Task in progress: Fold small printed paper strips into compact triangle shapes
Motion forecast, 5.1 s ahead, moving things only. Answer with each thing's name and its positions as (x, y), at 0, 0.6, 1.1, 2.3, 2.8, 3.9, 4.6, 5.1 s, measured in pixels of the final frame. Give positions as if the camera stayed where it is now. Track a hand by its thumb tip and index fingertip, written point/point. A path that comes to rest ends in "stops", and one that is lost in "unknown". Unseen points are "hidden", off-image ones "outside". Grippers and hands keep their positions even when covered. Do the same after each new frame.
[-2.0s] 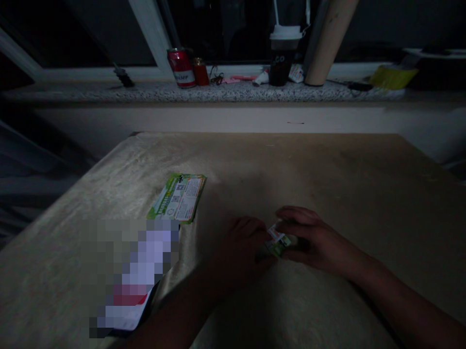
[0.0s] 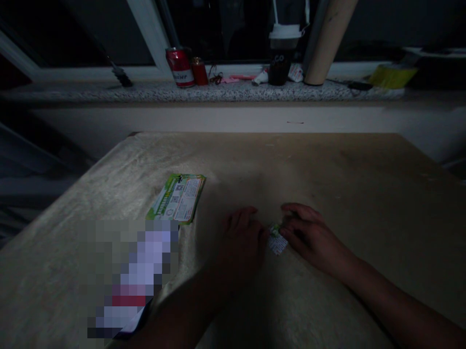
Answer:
left hand: (265, 230)/(263, 234) (267, 229)/(261, 231) (267, 229)/(262, 233) (270, 238)/(274, 226) stops
right hand: (284, 231)/(285, 236) (283, 228)/(287, 238) (282, 228)/(287, 239) (281, 233)/(287, 239) (283, 234)/(285, 240) (288, 233)/(290, 240) (290, 229)/(287, 225) (284, 235)/(275, 230)

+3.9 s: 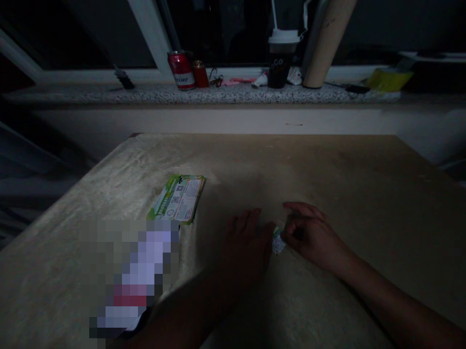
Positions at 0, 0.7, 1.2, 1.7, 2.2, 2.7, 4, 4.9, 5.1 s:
left hand: (270, 239)/(274, 225) (270, 239)/(274, 226) (270, 238)/(275, 226) (266, 238)/(263, 235) (272, 231)/(263, 231) (273, 227)/(264, 224) (262, 229)/(260, 231) (259, 230)/(258, 232) (267, 233)/(266, 231)
right hand: (287, 234)/(289, 240) (289, 229)/(286, 226) (283, 236)/(274, 230) (283, 235)/(272, 228) stops

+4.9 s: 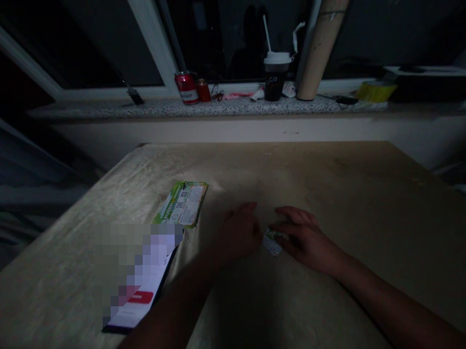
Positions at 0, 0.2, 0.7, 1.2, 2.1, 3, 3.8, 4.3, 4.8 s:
small folded green and white printed paper: (272, 242) (275, 243) (275, 244) (278, 244) (275, 244) (273, 243) (274, 241) (273, 233) (274, 227)
left hand: (258, 233)/(258, 235) (266, 236)/(265, 234) (265, 235)/(269, 234) (271, 236)/(270, 233) (271, 236)/(271, 232) (258, 238)/(271, 232) (258, 238)/(265, 235) (275, 242)/(268, 236) (273, 228)/(272, 235)
right hand: (282, 238)/(270, 231) (285, 237)/(270, 231) (280, 238)/(270, 230) (291, 237)/(271, 231) (284, 236)/(271, 231) (282, 237)/(271, 231) (292, 240)/(277, 232) (288, 232)/(277, 232) (282, 233)/(278, 234)

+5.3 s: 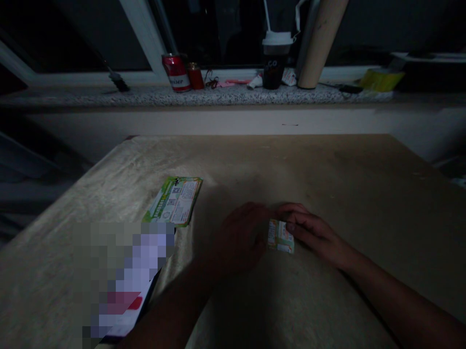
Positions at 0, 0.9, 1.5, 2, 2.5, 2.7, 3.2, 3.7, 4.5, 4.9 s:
small folded green and white printed paper: (280, 236) (273, 238) (270, 234) stops
left hand: (260, 237)/(275, 219) (265, 245)/(266, 242) (259, 241)/(258, 244) (259, 235)/(258, 237) (260, 231)/(256, 234) (260, 231)/(256, 235) (260, 232)/(265, 223) stops
right hand: (287, 225)/(290, 239) (283, 241)/(277, 239) (280, 246)/(275, 242) (279, 236)/(278, 238) (277, 231)/(281, 237) (277, 230)/(281, 238) (276, 228)/(281, 238) (274, 230)/(280, 237) (277, 233)/(281, 238) (282, 232)/(285, 239)

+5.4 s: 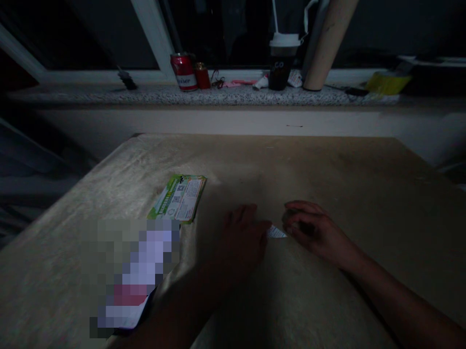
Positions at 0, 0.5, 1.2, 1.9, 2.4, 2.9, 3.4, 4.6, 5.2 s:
small folded green and white printed paper: (275, 233) (275, 232) (274, 231) (273, 231) (272, 233) (274, 228) (284, 240) stops
left hand: (265, 232)/(271, 225) (264, 231)/(270, 225) (268, 233)/(261, 235) (262, 231)/(258, 236) (256, 234)/(254, 236) (271, 231)/(271, 231) (284, 246)/(283, 248) (282, 240)/(284, 243) (283, 243)/(282, 243)
right hand: (289, 229)/(286, 228) (278, 235)/(270, 225) (279, 235)/(268, 226) (280, 236)/(269, 227) (281, 237)/(269, 227) (281, 232)/(274, 229) (291, 248)/(287, 249) (295, 247)/(298, 250) (293, 248)/(291, 251)

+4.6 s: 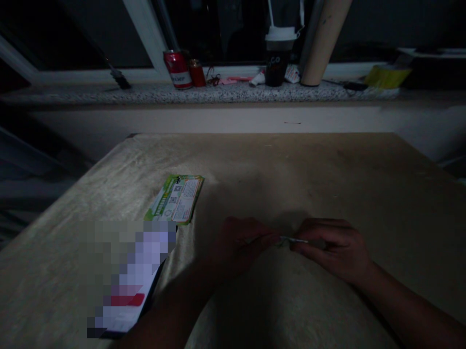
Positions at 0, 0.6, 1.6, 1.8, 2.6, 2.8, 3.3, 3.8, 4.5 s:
right hand: (293, 246)/(297, 250) (291, 248)/(289, 251) (291, 246)/(288, 248) (291, 246)/(288, 247) (292, 242)/(290, 244) (293, 243)/(291, 244) (300, 239)/(298, 242) (293, 242)/(288, 244) (295, 244)/(291, 247)

